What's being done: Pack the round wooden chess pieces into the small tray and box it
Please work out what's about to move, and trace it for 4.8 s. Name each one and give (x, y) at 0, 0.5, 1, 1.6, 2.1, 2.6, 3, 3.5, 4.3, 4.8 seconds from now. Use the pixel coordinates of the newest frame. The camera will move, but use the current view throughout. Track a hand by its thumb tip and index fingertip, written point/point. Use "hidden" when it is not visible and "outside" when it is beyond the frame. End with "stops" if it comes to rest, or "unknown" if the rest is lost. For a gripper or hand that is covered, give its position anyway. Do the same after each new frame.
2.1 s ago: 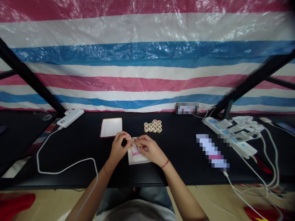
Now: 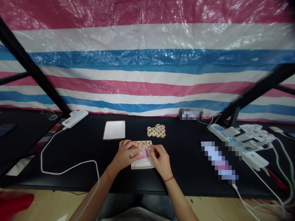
round wooden chess piece, red character: (158, 126) (158, 126) (158, 126) (157, 126) (149, 127) (137, 143) (141, 148) (141, 151) hidden hidden
round wooden chess piece, red character: hidden hidden hidden hidden (151, 130) (145, 139) (149, 137) (151, 136) (150, 138) (144, 149)
left hand: (138, 153)/(140, 152) (136, 152)/(139, 149) (137, 152)/(142, 141) (137, 152)/(141, 141) (138, 149)/(140, 139) (137, 145)/(138, 142) (140, 149)/(140, 149) (141, 152)/(143, 152) (142, 152)/(145, 144) (138, 151)/(143, 142)
right hand: (152, 150)/(149, 149) (152, 150)/(149, 151) (153, 148)/(150, 147) (156, 126)/(157, 125) (149, 126)/(149, 123) (141, 142)/(141, 137) (147, 137)/(147, 135) (150, 135)/(149, 134) (150, 140)/(147, 137) (146, 152)/(143, 152)

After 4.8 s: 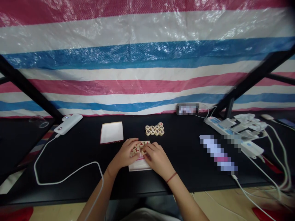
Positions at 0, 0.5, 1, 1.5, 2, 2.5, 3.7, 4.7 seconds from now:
round wooden chess piece, red character: (160, 125) (160, 125) (158, 123) (154, 121) (145, 132) (139, 147) stops
round wooden chess piece, red character: hidden hidden hidden hidden (149, 139) (152, 156) (149, 154) (150, 152)
left hand: (137, 153)/(141, 143) (138, 154)/(142, 143) (139, 155)/(140, 138) (140, 155)/(140, 140) (137, 150)/(138, 137) (137, 151)/(139, 145) (138, 152)/(138, 147) (138, 152)/(138, 148)
right hand: (146, 153)/(143, 153) (149, 145)/(147, 144) (154, 123)/(158, 123) (153, 124)/(153, 122) (145, 133)/(143, 129) (150, 149)/(148, 145) (149, 153)/(146, 154) (152, 153)/(149, 153)

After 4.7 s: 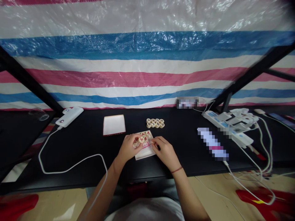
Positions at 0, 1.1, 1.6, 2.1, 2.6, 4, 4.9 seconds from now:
round wooden chess piece, black character: hidden hidden hidden hidden hidden (135, 136) (134, 142)
round wooden chess piece, black character: hidden hidden hidden hidden hidden (139, 131) (139, 147)
left hand: (141, 142)/(141, 138) (141, 143)/(141, 139) (143, 142)/(143, 137) (150, 141)/(153, 138) (143, 144)/(141, 131) (135, 140)/(136, 135) (130, 145)/(135, 144)
right hand: (154, 144)/(151, 144) (155, 146)/(151, 147) (152, 140)/(151, 139) (157, 138)/(155, 139) (152, 141)/(151, 139) (138, 135)/(138, 130) (140, 150)/(137, 147)

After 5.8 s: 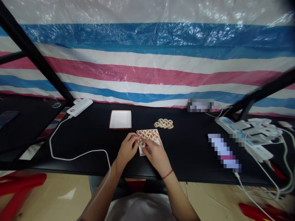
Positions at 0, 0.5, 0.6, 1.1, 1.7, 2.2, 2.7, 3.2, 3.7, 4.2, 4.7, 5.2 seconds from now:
round wooden chess piece, black character: (161, 120) (161, 120) (161, 120) (160, 120) (145, 131) (145, 141) (141, 143) (141, 143) (141, 143) (141, 143) hidden hidden
round wooden chess piece, black character: hidden hidden hidden hidden (148, 130) (156, 127) (157, 137) (147, 143) (147, 143) (147, 143) (147, 143) hidden
round wooden chess piece, black character: hidden hidden hidden hidden hidden hidden (166, 121) (166, 121) (166, 121) (165, 120) (157, 122) (147, 139)
round wooden chess piece, black character: hidden hidden hidden hidden hidden hidden hidden hidden hidden hidden (157, 125) (154, 136)
left hand: (135, 140)/(140, 141) (135, 140)/(140, 140) (135, 140)/(140, 139) (134, 138)/(138, 137) (142, 137)/(144, 127) (148, 142)/(147, 142) (144, 144)/(146, 140) (143, 146)/(146, 135) (141, 146)/(145, 134) (141, 145)/(145, 134) (143, 144)/(145, 133) (146, 142)/(149, 136)
right hand: (146, 148)/(141, 142) (145, 148)/(142, 142) (147, 146)/(143, 140) (159, 121)/(159, 117) (147, 131)/(146, 126) (155, 126)/(154, 123) (156, 140)/(154, 136) (149, 147)/(148, 146) (150, 147)/(147, 144) (164, 120)/(164, 118) (156, 121)/(156, 118) (155, 138)/(154, 133)

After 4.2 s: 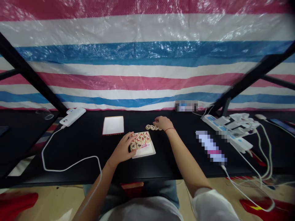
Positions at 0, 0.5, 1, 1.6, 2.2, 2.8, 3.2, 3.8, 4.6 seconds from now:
round wooden chess piece, black character: (156, 122) (147, 124) (138, 142) (144, 146) hidden hidden hidden hidden hidden
round wooden chess piece, black character: hidden (148, 127) (145, 138) (154, 142) (146, 146) (144, 144) (142, 144) hidden hidden
round wooden chess piece, black character: (161, 123) (161, 123) (161, 123) (161, 123) (161, 123) (161, 123) (160, 124) (145, 133) (151, 145)
round wooden chess piece, black character: hidden hidden hidden hidden hidden hidden hidden (148, 130) (158, 126)
left hand: (133, 148)/(137, 137) (135, 146)/(136, 136) (137, 144)/(140, 138) (145, 149)/(147, 149) (139, 148)/(142, 136) (139, 148)/(142, 135) (139, 150)/(141, 136) (141, 137)/(141, 130) (149, 147)/(151, 144)
right hand: (154, 123)/(155, 121) (146, 124)/(147, 121) (144, 140)/(144, 135) (154, 145)/(154, 140) (146, 149)/(146, 147) (144, 147)/(145, 144) (158, 121)/(162, 121) (146, 130)/(145, 130) (158, 124)/(159, 124)

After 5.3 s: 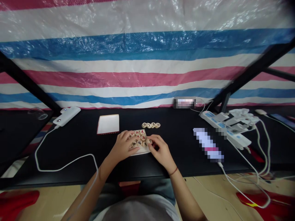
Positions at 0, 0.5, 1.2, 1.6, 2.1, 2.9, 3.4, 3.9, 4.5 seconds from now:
round wooden chess piece, black character: (149, 142) (144, 145) (144, 143) (143, 140) stops
round wooden chess piece, black character: (144, 125) (144, 125) (144, 125) (143, 125) (142, 124) (128, 144) (127, 148) stops
round wooden chess piece, black character: hidden hidden hidden hidden hidden (141, 123) (142, 122) (142, 121) (134, 147)
left hand: (138, 148)/(139, 140) (135, 157)/(136, 143) (134, 155)/(136, 142) (134, 152)/(135, 138) (128, 144)/(128, 134) (128, 148)/(131, 141) (129, 149)/(130, 146) (130, 151)/(131, 150) (130, 152)/(131, 152)
right hand: (150, 143)/(146, 139) (145, 147)/(145, 146) (146, 146)/(144, 144) (149, 129)/(144, 124) (145, 125)/(141, 121) (124, 147)/(130, 147) (143, 122)/(144, 123) (141, 123)/(140, 121) (135, 150)/(133, 146)

